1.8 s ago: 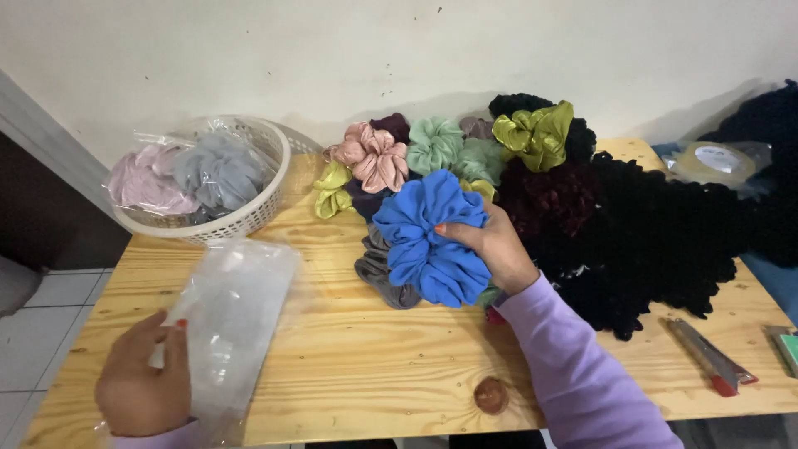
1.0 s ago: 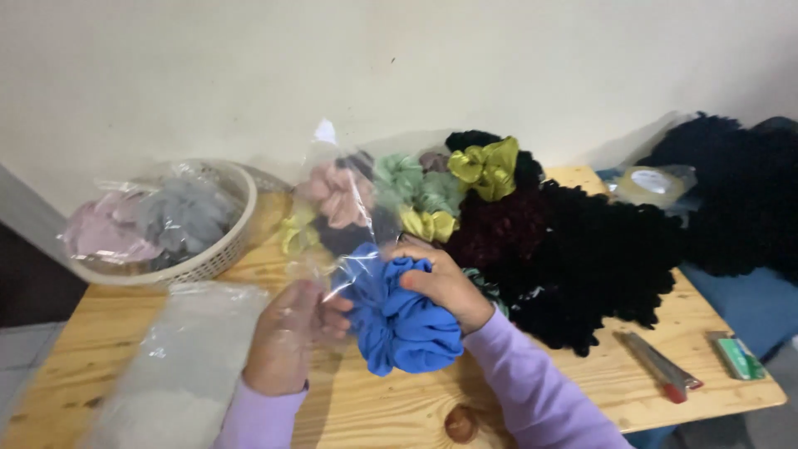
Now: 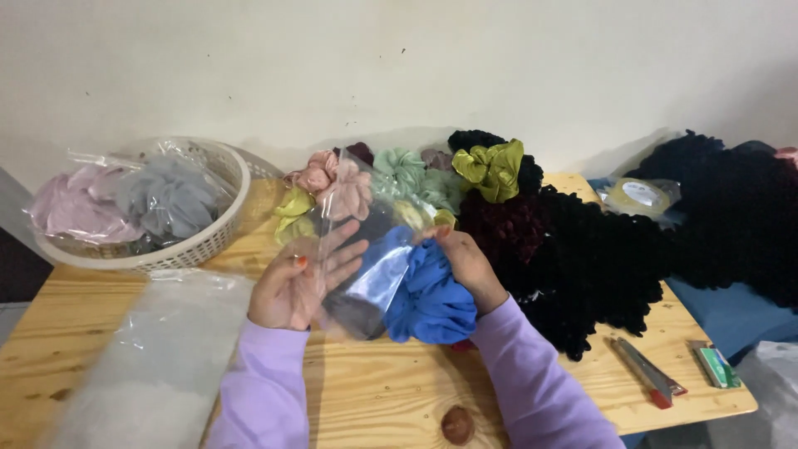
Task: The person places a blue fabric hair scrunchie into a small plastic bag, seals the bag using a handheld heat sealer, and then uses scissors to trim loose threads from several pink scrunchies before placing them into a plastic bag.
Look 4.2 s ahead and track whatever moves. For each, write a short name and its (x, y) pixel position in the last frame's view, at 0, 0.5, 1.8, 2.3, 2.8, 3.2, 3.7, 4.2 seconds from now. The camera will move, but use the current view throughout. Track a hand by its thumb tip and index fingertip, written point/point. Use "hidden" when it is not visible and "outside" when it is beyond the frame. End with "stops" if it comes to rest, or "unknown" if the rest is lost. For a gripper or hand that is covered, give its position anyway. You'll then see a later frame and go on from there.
blue fabric scrunchie: (418, 287) (432, 317) (406, 295) (400, 302) (463, 233) (401, 265) (400, 271) (417, 270)
small clear plastic bag: (368, 256) (351, 264) (322, 240) (328, 239) (323, 239) (307, 235) (331, 236) (344, 242)
left hand: (303, 263)/(317, 262) (281, 273)/(287, 282) (332, 230)/(343, 212) (347, 216)/(355, 229) (354, 251)/(364, 218) (369, 256)/(380, 211) (372, 258)/(392, 227) (387, 280)/(412, 231)
right hand: (430, 220)/(410, 242) (415, 244)/(400, 255) (383, 248)/(378, 248) (372, 261)/(378, 252) (470, 222)/(491, 166) (389, 265)/(404, 220) (388, 275)/(396, 228) (400, 244)/(430, 220)

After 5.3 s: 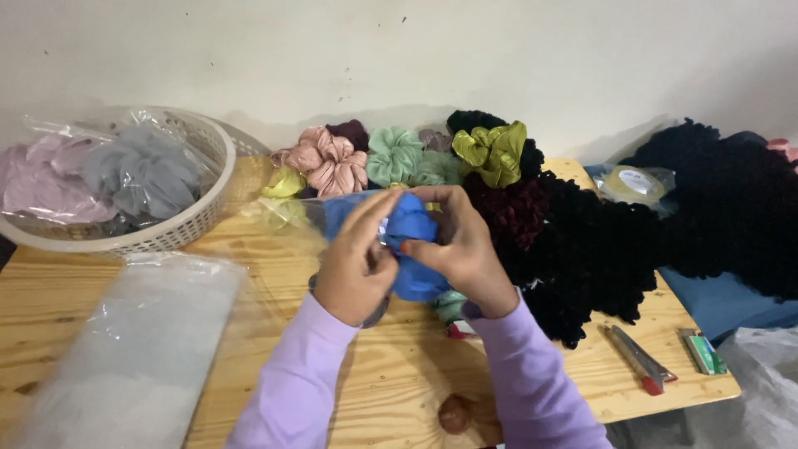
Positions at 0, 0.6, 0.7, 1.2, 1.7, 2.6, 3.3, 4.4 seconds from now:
blue fabric scrunchie: (399, 239) (404, 244) (400, 234) (350, 274) (402, 279) (383, 276) (339, 241) (362, 270)
small clear plastic bag: (327, 224) (344, 230) (338, 239) (330, 280) (399, 284) (383, 276) (333, 229) (368, 260)
left hand: (381, 255)/(400, 193) (394, 267)/(417, 203) (393, 267)/(414, 204) (425, 279)/(448, 220) (380, 308)/(381, 242) (391, 278)/(385, 231) (330, 204)/(316, 184) (373, 256)/(362, 211)
right hand: (403, 248)/(420, 197) (397, 250)/(411, 200) (393, 266)/(411, 192) (397, 253)/(395, 212) (386, 246)/(378, 231) (385, 252)/(375, 243) (365, 261)/(376, 200) (429, 194)/(428, 173)

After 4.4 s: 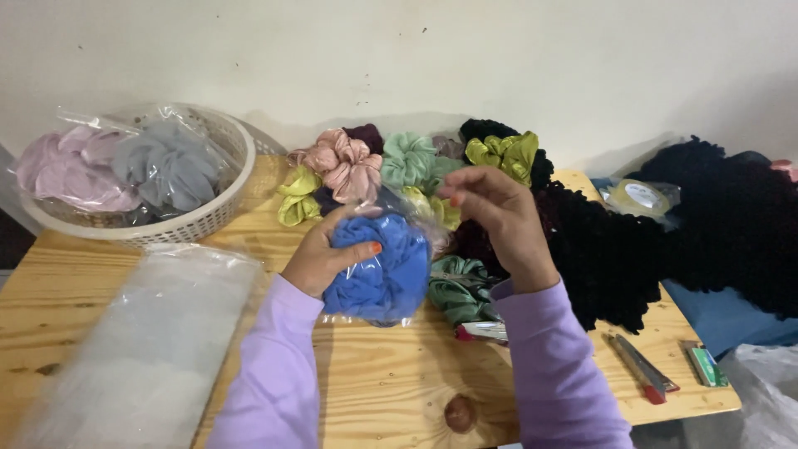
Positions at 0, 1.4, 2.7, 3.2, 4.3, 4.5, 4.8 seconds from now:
blue fabric scrunchie: (378, 267) (381, 279) (396, 267) (391, 244) (387, 273) (391, 275) (395, 273)
small clear plastic bag: (384, 258) (389, 266) (396, 257) (391, 237) (389, 261) (392, 264) (395, 264)
left hand: (390, 254)/(379, 211) (386, 261)/(388, 220) (408, 268)/(400, 235) (393, 238)/(381, 212) (349, 205)/(365, 203) (365, 212)/(385, 211) (374, 221)/(382, 219)
right hand: (447, 196)/(447, 176) (485, 196)/(483, 182) (416, 276)/(402, 235) (416, 234)/(432, 168) (442, 213)/(441, 214) (434, 219)/(435, 218) (439, 217)/(444, 216)

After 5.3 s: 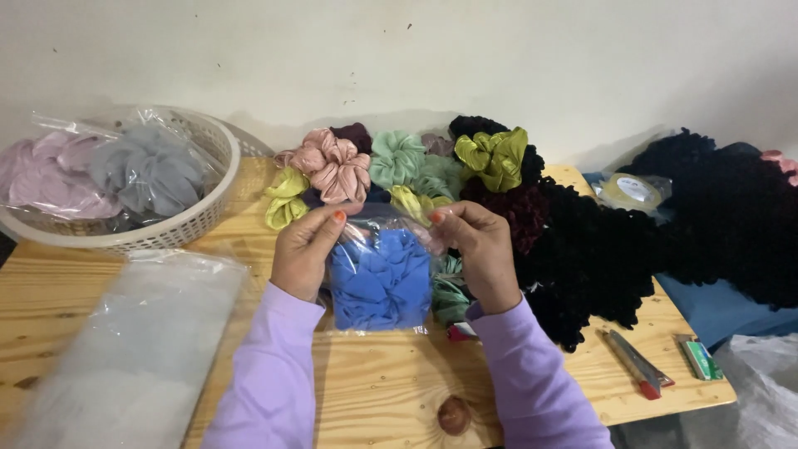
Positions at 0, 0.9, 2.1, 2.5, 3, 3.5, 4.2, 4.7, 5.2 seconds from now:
blue fabric scrunchie: (380, 279) (353, 273) (364, 267) stops
small clear plastic bag: (380, 269) (353, 261) (364, 258) (365, 264) stops
left hand: (343, 209)/(357, 202) (320, 196)/(329, 189) (307, 199)/(316, 194) (313, 205)/(318, 195) (313, 213)/(318, 202) (308, 217)/(316, 207) (311, 220)/(317, 215) (309, 218)/(325, 213) (325, 221)/(309, 200)
right hand: (434, 212)/(432, 214) (395, 228)/(397, 199) (420, 202)/(417, 195) (424, 205)/(419, 194) (424, 206)/(416, 194) (424, 209)/(412, 207) (413, 219)/(413, 201) (416, 214)/(414, 201) (415, 215)/(410, 206)

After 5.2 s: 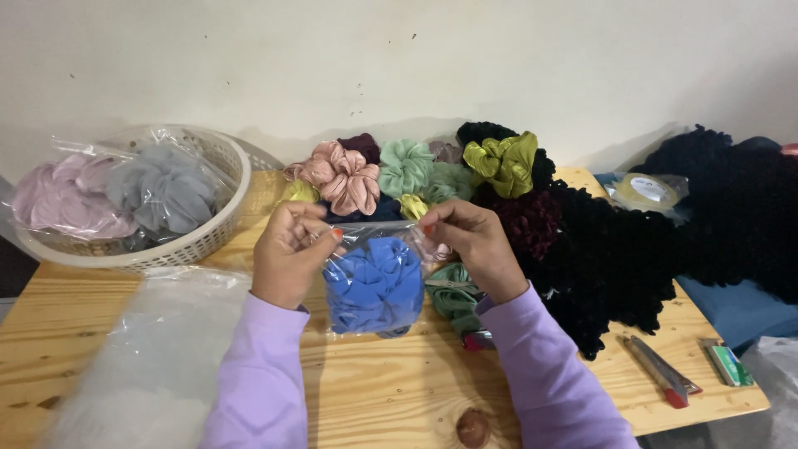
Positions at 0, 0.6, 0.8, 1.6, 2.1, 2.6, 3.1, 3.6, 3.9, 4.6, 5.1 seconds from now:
left hand: (336, 234)/(319, 214) (339, 238)/(334, 209) (347, 249)/(338, 218) (338, 235)/(338, 219) (331, 236)/(336, 222) (322, 233)/(331, 224) (321, 237)/(331, 228) (318, 238)/(329, 233) (340, 240)/(334, 236) (348, 249)/(349, 236) (342, 248)/(346, 240)
right hand: (425, 226)/(419, 216) (420, 241)/(418, 200) (419, 233)/(416, 216) (424, 220)/(421, 209) (424, 220)/(421, 208) (429, 222)/(423, 215) (434, 226)/(422, 219) (428, 222)/(416, 221) (417, 232)/(414, 218) (413, 234)/(409, 221) (412, 234)/(407, 223)

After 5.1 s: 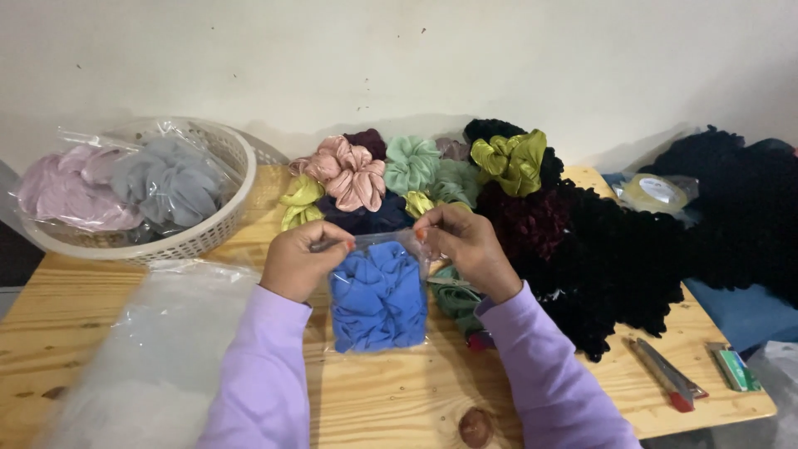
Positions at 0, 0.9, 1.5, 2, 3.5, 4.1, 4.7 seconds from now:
left hand: (349, 246)/(353, 237) (340, 242)/(349, 223) (328, 232)/(339, 217) (329, 237)/(341, 226) (358, 250)/(363, 243) (379, 259)/(378, 249) (374, 259)/(373, 255)
right hand: (420, 233)/(415, 222) (423, 230)/(421, 219) (423, 224)/(416, 212) (417, 235)/(408, 223) (401, 252)/(400, 223) (393, 254)/(391, 251) (411, 252)/(410, 243)

